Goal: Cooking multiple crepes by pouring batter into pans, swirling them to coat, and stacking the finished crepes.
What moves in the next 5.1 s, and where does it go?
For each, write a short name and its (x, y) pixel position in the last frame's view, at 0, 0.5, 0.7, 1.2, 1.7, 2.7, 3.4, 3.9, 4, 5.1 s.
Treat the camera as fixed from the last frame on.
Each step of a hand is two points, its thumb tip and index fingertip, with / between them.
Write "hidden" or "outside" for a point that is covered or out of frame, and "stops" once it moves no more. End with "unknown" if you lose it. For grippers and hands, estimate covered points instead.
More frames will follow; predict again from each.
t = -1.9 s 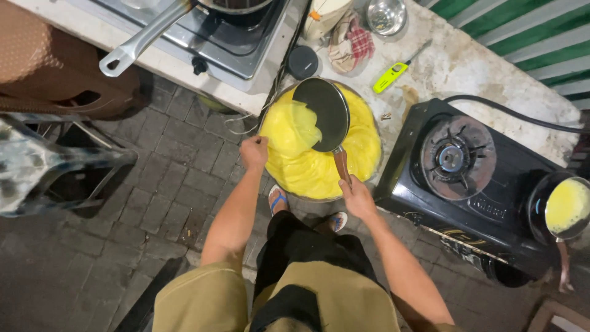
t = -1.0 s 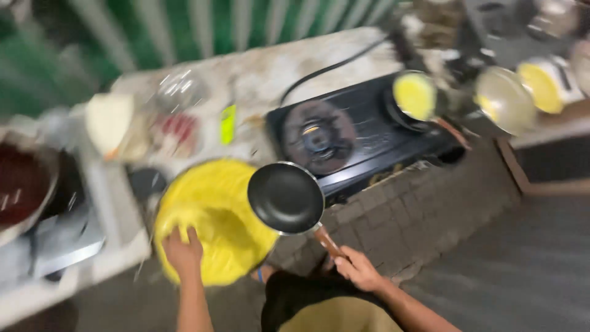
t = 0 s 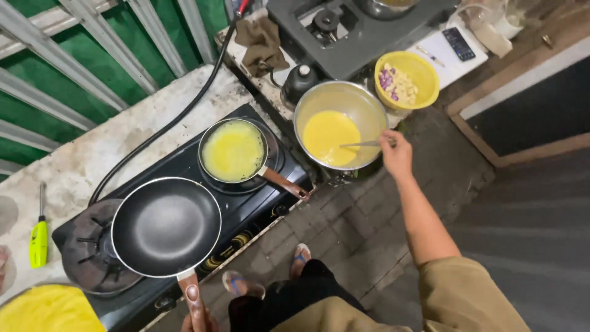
small black frying pan with wooden handle: (162, 229) (214, 179) (233, 173) (228, 174) (219, 171) (213, 177) (242, 160) (316, 131) (327, 128) (307, 117)
long metal ladle: (358, 145) (343, 136) (341, 125) (366, 139) (368, 135) (346, 124) (367, 108) (403, 98) (399, 101) (367, 122)
right hand: (380, 135)/(382, 132) (360, 129)/(355, 134) (363, 123)/(357, 125) (379, 132)/(374, 137) (376, 134)/(373, 136) (365, 127)/(360, 127) (397, 96)/(393, 100) (439, 84)/(436, 88) (438, 98)/(433, 98) (399, 165)/(393, 163)

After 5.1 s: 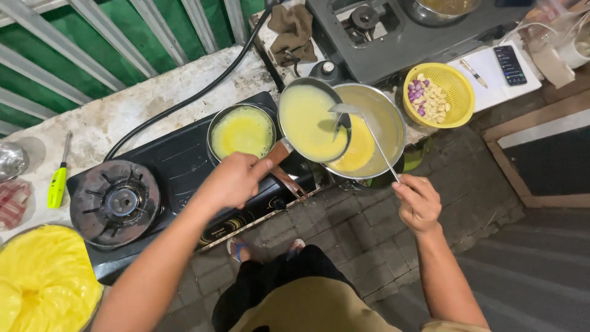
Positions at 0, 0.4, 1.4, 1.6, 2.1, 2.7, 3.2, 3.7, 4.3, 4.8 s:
small black frying pan with wooden handle: (313, 121) (339, 136) (334, 135) (305, 126) (117, 199) (115, 203) stops
long metal ladle: (372, 138) (389, 135) (375, 148) (396, 122) (371, 147) (369, 165) stops
left hand: (267, 164)/(263, 184) (294, 209)/(294, 211) (280, 192)/(278, 197) (275, 206)/(279, 212) (170, 233)/(181, 241) (164, 232)/(182, 229) (239, 303)/(242, 313) outside outside outside
right hand: (398, 189)/(392, 186) (418, 200)/(414, 190) (403, 187)/(397, 181) (430, 165)/(431, 158) (392, 152)/(390, 149) (415, 193)/(411, 185) (355, 283)/(348, 258) (301, 243)/(297, 244) (304, 274)/(304, 278) (300, 256)/(297, 254)

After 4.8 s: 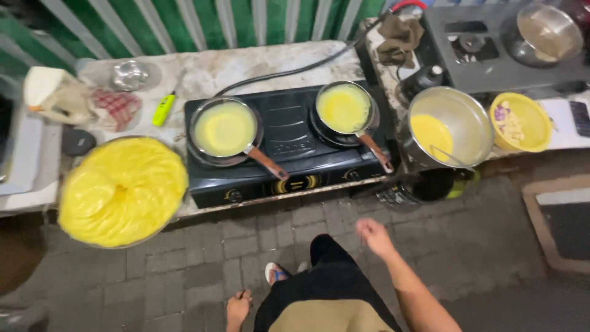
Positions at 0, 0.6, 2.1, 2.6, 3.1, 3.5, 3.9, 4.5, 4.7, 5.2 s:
small black frying pan with wooden handle: (345, 108) (342, 105) (187, 146) (94, 156) (86, 167) (82, 171) (82, 171) (84, 181) stops
thin yellow crepe: (345, 108) (345, 108) (192, 146) (102, 156) (92, 172) (96, 175) (98, 175) (92, 186) (91, 188) (100, 188)
left hand: (247, 291)/(250, 297) (282, 264)/(279, 265) (164, 188)/(162, 189) (85, 207)/(88, 206) (81, 205)/(81, 205) (93, 196)/(95, 200) (99, 198)/(104, 201) (90, 216)/(96, 218) (73, 216)/(78, 218) (88, 206)/(93, 208)
right hand: (359, 228)/(356, 226) (364, 148)/(363, 151) (239, 183)/(239, 185) (135, 186)/(139, 190) (128, 191)/(134, 193) (124, 195)/(134, 196) (123, 196)/(133, 197) (128, 200)/(138, 200) (127, 201)/(139, 200) (124, 204)/(135, 201)

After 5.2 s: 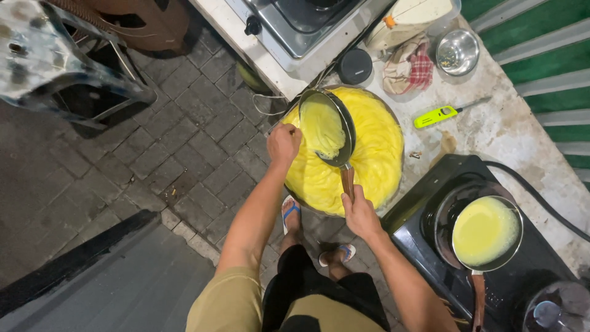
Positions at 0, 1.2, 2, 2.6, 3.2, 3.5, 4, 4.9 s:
small black frying pan with wooden handle: (327, 127) (349, 118) (354, 114) (364, 111) (371, 114) (380, 111) (389, 105) (393, 113)
thin yellow crepe: (321, 128) (325, 123) (326, 120) (328, 118) (330, 120) (329, 123) (332, 119) (336, 117)
left hand: (297, 130)/(296, 132) (291, 128)/(289, 129) (301, 108)/(298, 105) (330, 150)/(329, 148) (328, 160)/(330, 159) (327, 162)/(328, 161) (328, 132)/(328, 128) (333, 91)/(333, 85)
right hand: (345, 195)/(349, 196) (363, 188)/(365, 189) (366, 183)/(370, 184) (373, 183)/(376, 185) (380, 185)/(380, 188) (384, 180)/(383, 186) (392, 171)/(389, 178) (383, 183)/(385, 186)

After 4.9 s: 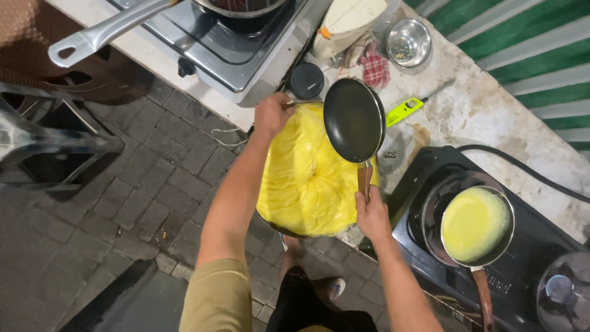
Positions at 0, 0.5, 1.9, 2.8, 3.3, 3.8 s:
small black frying pan with wooden handle: (354, 120) (387, 206) outside outside outside hidden
thin yellow crepe: (300, 134) (322, 148) hidden hidden hidden hidden
left hand: (290, 109)/(289, 102) (295, 146)/(294, 135) outside outside outside unknown
right hand: (359, 194)/(363, 195) (378, 287)/(373, 283) outside outside outside outside

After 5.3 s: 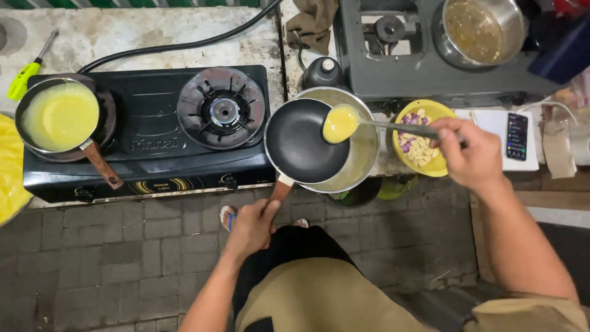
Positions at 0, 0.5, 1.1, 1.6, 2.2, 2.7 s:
small black frying pan with wooden handle: (307, 141) (325, 126) (293, 118) (324, 117) (320, 131) (252, 105)
long metal ladle: (383, 125) (382, 114) (362, 131) (376, 131) (388, 146) (366, 127)
left hand: (276, 201)/(270, 223) (282, 192)/(279, 210) (247, 157)/(241, 179) (276, 199)/(273, 186) (252, 168)/(239, 175) (244, 182)/(237, 175)
right hand: (445, 129)/(435, 124) (441, 158)/(435, 149) (414, 162)/(405, 163) (432, 173)/(432, 166) (421, 175)/(416, 173) (411, 161)/(411, 154)

